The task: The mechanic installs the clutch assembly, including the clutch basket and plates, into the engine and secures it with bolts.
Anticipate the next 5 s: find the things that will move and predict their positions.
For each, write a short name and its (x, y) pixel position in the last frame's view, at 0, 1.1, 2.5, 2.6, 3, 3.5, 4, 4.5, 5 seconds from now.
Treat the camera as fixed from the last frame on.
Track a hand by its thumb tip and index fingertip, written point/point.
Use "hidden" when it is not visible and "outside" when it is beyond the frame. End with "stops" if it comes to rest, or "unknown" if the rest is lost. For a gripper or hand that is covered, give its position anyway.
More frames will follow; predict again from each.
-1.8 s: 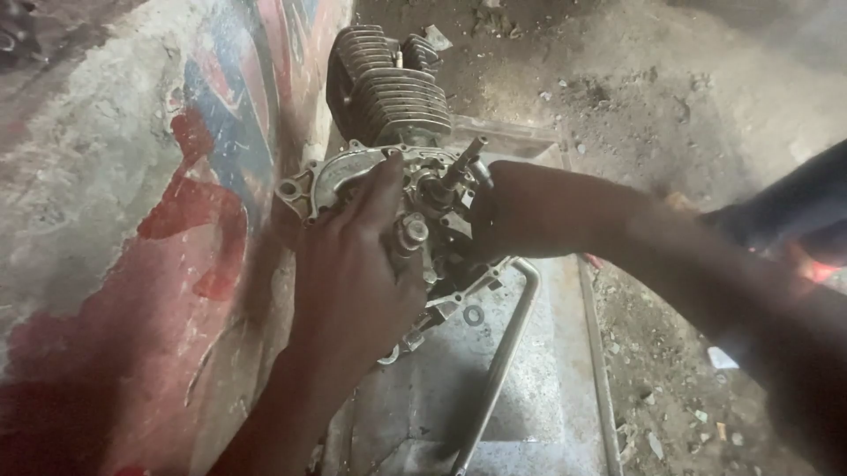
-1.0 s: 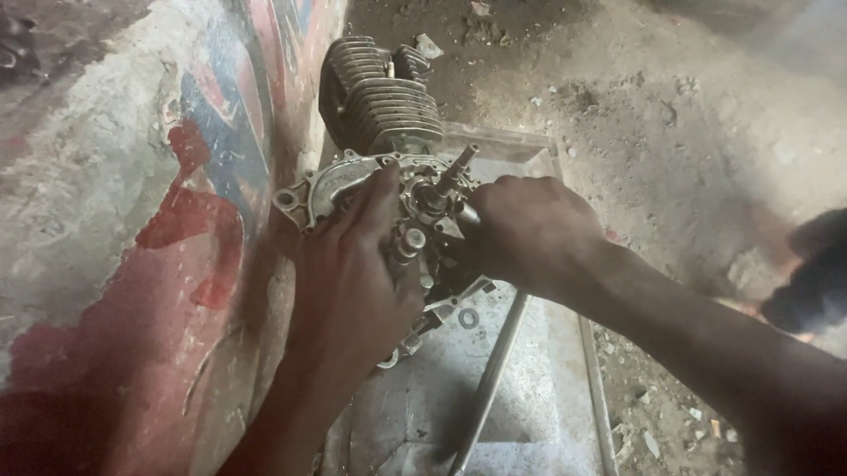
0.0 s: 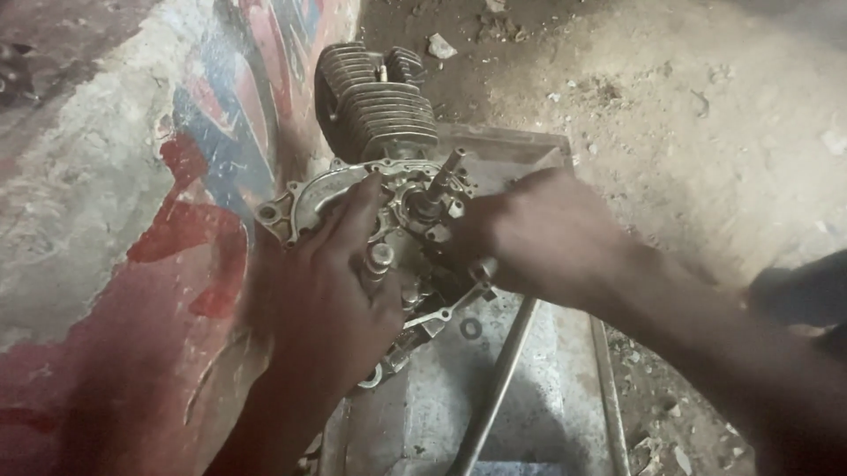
Y-shaped socket wrench: (483, 259) (510, 272) (518, 244) (516, 247) (572, 222) (572, 225) (573, 222) (564, 229) (577, 230)
left hand: (399, 266)/(373, 175) (363, 271)/(357, 176) (344, 269)/(352, 190) (341, 260)/(349, 183) (349, 273)/(355, 192) (361, 274)/(363, 195) (365, 269)/(362, 188) stops
right hand: (465, 246)/(461, 258) (505, 282)/(493, 259) (510, 254)/(479, 250) (513, 268)/(471, 247) (565, 217)/(560, 208) (510, 251)/(534, 250) (522, 217)/(525, 225) (527, 218)/(529, 212) (556, 226)/(542, 220)

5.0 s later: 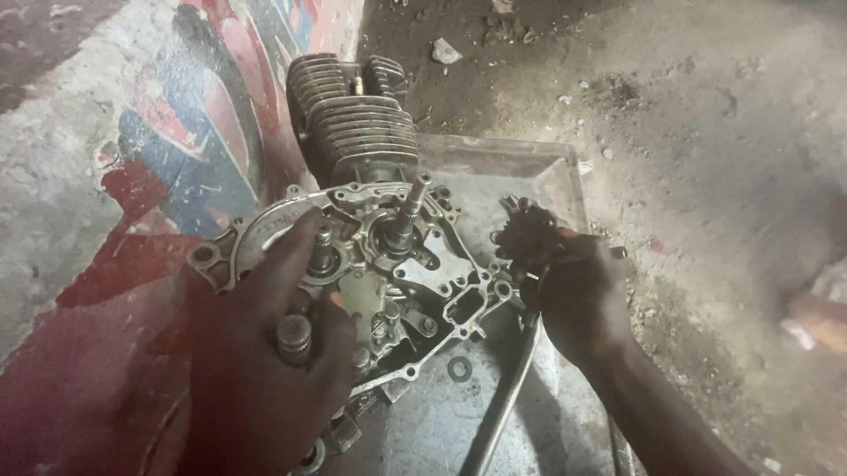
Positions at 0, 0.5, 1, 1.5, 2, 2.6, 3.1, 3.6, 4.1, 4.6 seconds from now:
Y-shaped socket wrench: (572, 254) (586, 263) (580, 270) (560, 283) (531, 284) (519, 280) (519, 281) (512, 282) (530, 279) (512, 288)
oil pump with gear: (525, 237) (545, 241) (534, 243) (505, 259) (465, 278) (439, 263) (437, 254) (425, 260) (445, 250) (431, 271)
left hand: (328, 304)/(320, 218) (328, 309)/(322, 221) (329, 308)/(323, 221) (325, 310)/(321, 224) (335, 311)/(322, 223) stops
right hand: (549, 249)/(533, 243) (573, 212)/(540, 236) (561, 230)/(531, 241) (517, 247)/(492, 235) (483, 270)/(475, 247) (474, 265)/(476, 255) (486, 279)/(464, 244) (470, 284)/(454, 268) (487, 273)/(469, 263) (473, 298)/(457, 283)

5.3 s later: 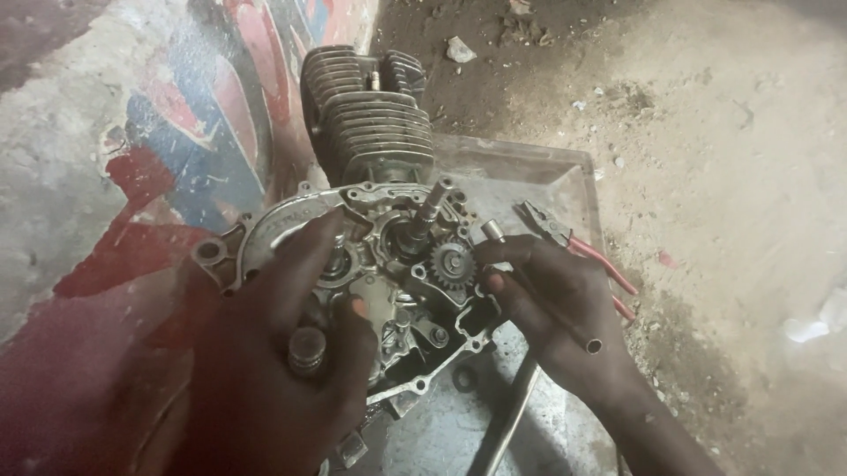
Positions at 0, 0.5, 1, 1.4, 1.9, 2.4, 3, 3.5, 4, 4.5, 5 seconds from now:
Y-shaped socket wrench: (524, 286) (521, 288) (508, 291) (502, 296) (486, 335) (502, 287) (501, 280) (504, 281) (498, 288) (510, 290) (517, 284)
left hand: (345, 315)/(344, 226) (352, 307)/(342, 224) (348, 303)/(332, 216) (347, 305)/(330, 211) (340, 304)/(330, 215) (336, 303)/(334, 217) (338, 302)/(326, 212) stops
right hand: (488, 282)/(469, 269) (463, 308)/(464, 253) (441, 300)/(446, 251) (439, 294)/(439, 248) (428, 293)/(431, 257) (463, 291)/(455, 257) (481, 282)/(471, 308) (485, 281)/(473, 289) (472, 284)/(476, 308) (475, 279)/(481, 305) (486, 273)/(478, 292)

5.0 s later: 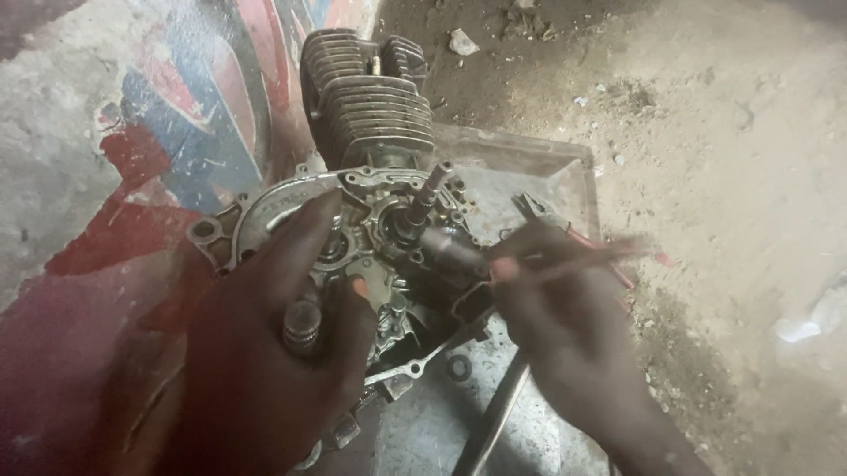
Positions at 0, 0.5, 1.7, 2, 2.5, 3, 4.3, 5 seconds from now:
Y-shaped socket wrench: (525, 278) (475, 303) (548, 242) (556, 238) (573, 265) (557, 281) (534, 267) (527, 261)
small bolt: hidden hidden hidden hidden (506, 262) (487, 264) (471, 262) (483, 266)
left hand: (345, 287)/(331, 197) (338, 294)/(342, 208) (346, 298)/(341, 208) (346, 299)/(347, 203) (342, 299)/(340, 207) (343, 298)/(337, 198) (334, 309)/(333, 201) (337, 300)/(332, 199)
right hand: (495, 266)/(485, 285) (461, 304)/(445, 288) (526, 267)/(515, 274) (524, 255)/(519, 273) (524, 250)/(540, 223) (498, 272)/(493, 265) (486, 277)/(473, 268) (477, 286)/(477, 259)

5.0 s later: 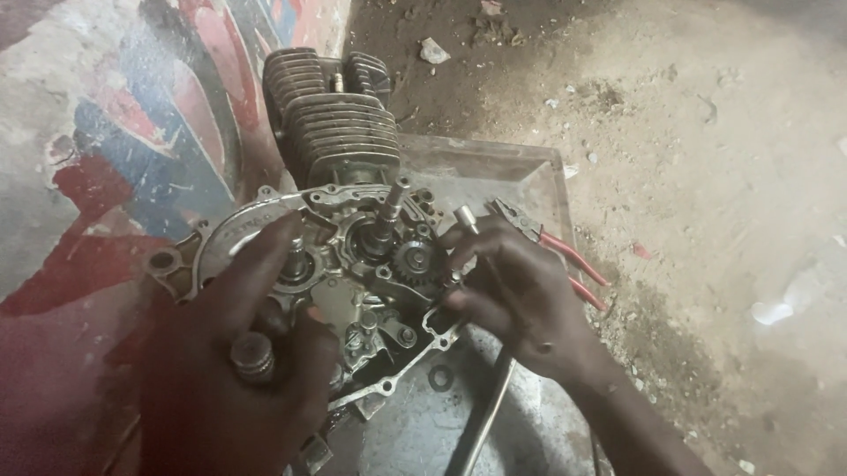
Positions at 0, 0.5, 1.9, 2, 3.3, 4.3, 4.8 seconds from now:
motorcycle engine with finned cylinder: (333, 263) (333, 265) (333, 269) (331, 270) (323, 260) (296, 249) (288, 273)
Y-shaped socket wrench: (494, 270) (498, 276) (522, 240) (541, 248) (539, 252) (456, 217) (420, 201)
left hand: (308, 322)/(297, 221) (309, 318)/(298, 225) (306, 326)/(300, 231) (306, 324)/(300, 227) (287, 314)/(283, 216) (211, 284)/(231, 205) (268, 298)/(291, 221)
right hand: (448, 298)/(445, 271) (459, 290)/(445, 284) (479, 273)/(489, 213) (497, 269)/(502, 225) (548, 217)/(524, 212) (457, 176)/(421, 165) (405, 171)/(373, 170)

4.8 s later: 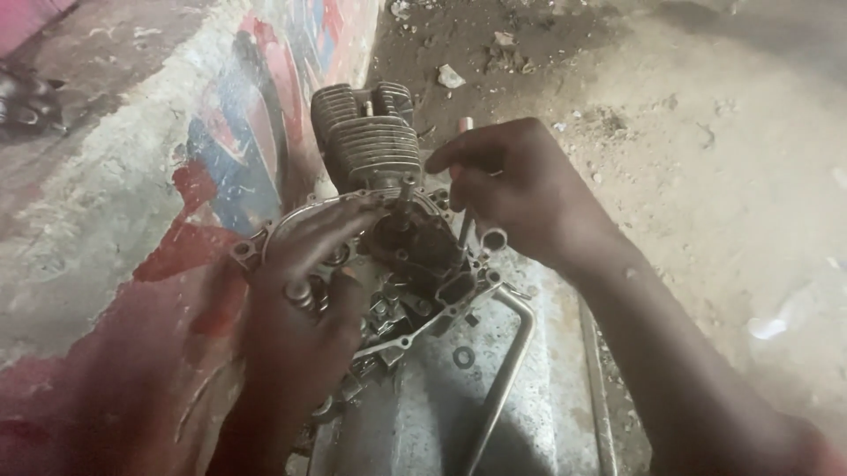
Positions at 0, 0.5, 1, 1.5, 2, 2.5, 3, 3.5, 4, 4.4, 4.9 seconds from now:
motorcycle engine with finned cylinder: (367, 255) (398, 252) (401, 246) (399, 246) (396, 245) stops
Y-shaped socket wrench: (471, 202) (542, 204) (541, 199) (545, 213) (538, 239) (515, 211) (531, 219) (535, 219) (529, 223) (545, 224) (531, 223)
left hand: (350, 275)/(372, 213) (390, 283)/(420, 206) (405, 274)/(426, 203) (408, 282)/(430, 206) (402, 280)/(424, 206) (406, 283)/(424, 210) (405, 281)/(421, 212) stops
right hand: (462, 177)/(432, 177) (547, 187)/(544, 187) (524, 221)/(516, 194) (547, 203)/(556, 178) (562, 200)/(575, 187) (525, 226)/(520, 213) (522, 230)/(503, 225) (510, 233)/(494, 239) (510, 243)/(513, 230) (523, 248)/(494, 239) (504, 244)/(506, 250)

